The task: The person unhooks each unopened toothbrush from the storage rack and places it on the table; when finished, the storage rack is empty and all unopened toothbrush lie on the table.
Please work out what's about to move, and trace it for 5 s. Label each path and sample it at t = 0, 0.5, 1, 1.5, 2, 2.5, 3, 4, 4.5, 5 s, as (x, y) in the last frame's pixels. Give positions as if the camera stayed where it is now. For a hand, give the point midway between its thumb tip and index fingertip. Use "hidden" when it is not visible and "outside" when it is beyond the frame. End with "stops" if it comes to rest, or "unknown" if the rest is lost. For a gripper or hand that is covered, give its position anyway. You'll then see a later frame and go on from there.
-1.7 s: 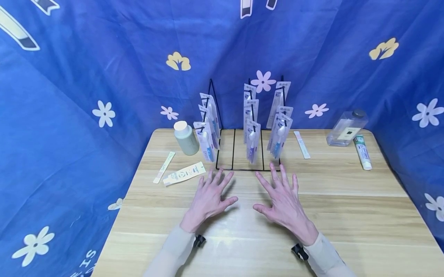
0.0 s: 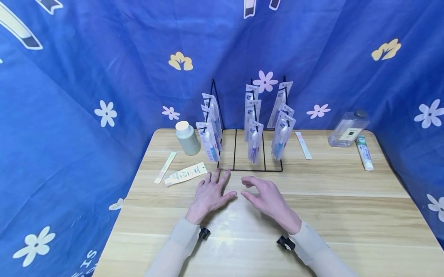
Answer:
blue toothbrush in blister pack: (210, 142) (210, 142) (209, 142) (208, 143) (210, 144) (216, 148) (233, 162) (298, 190) (308, 199) (305, 200)
right hand: (229, 186) (207, 153) (199, 143) (198, 146) (201, 146) (207, 150) (225, 165) (291, 186) (299, 192) (296, 194)

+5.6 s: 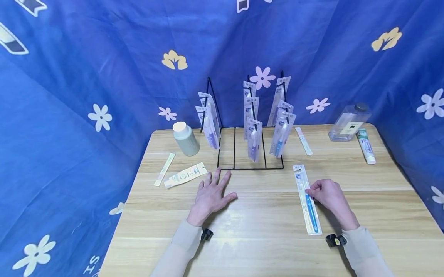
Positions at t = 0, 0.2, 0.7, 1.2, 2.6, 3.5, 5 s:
purple toothbrush in blister pack: (209, 129) (209, 129) (209, 129) (209, 129) (209, 129) (206, 130) (239, 172)
right hand: (299, 194) (298, 194) (297, 188) (268, 184) (204, 140) (196, 134) (229, 175)

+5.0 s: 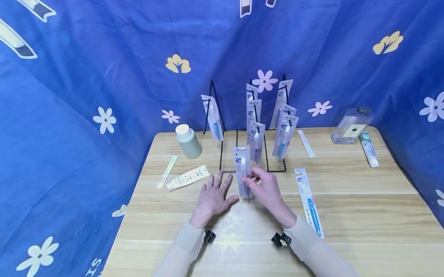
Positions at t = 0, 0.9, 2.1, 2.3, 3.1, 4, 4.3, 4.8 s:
purple toothbrush in blister pack: (243, 173) (282, 190) (322, 198) (321, 200) stops
right hand: (231, 177) (273, 192) (313, 188) (312, 190) (312, 194) (294, 185) (267, 182) (235, 170)

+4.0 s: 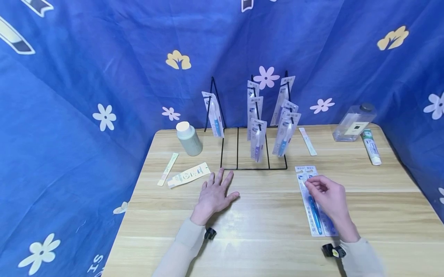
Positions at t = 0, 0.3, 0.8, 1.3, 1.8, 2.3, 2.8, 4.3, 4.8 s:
blue toothbrush in blister pack: (214, 115) (214, 115) (214, 115) (214, 115) (214, 115) (214, 114) (214, 114) (226, 139) (231, 153)
right hand: (296, 183) (269, 180) (236, 168) (212, 145) (209, 124) (203, 115) (203, 118) (213, 141) (219, 157)

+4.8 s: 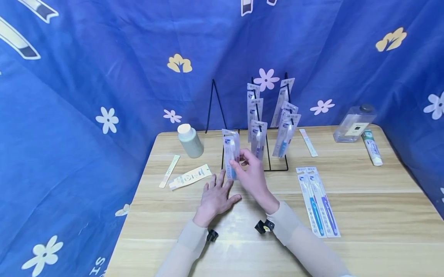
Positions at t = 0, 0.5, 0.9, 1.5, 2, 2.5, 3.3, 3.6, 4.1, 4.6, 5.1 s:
blue toothbrush in blister pack: (232, 155) (247, 170) (271, 180) (310, 187) (336, 193) (336, 198) stops
right hand: (220, 159) (235, 173) (260, 183) (302, 184) (327, 186) (327, 189) (326, 194) (325, 195) (322, 181) (281, 174) (255, 159)

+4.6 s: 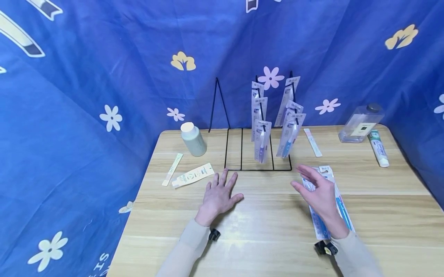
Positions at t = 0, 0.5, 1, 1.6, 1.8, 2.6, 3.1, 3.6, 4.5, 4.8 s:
purple toothbrush in blister pack: (262, 142) (262, 142) (262, 141) (263, 141) (266, 141) (289, 163) (310, 176) (345, 187) (351, 201) (351, 201)
right hand: (285, 174) (258, 159) (249, 149) (249, 149) (251, 150) (278, 170) (303, 183) (340, 185) (345, 195) (344, 196)

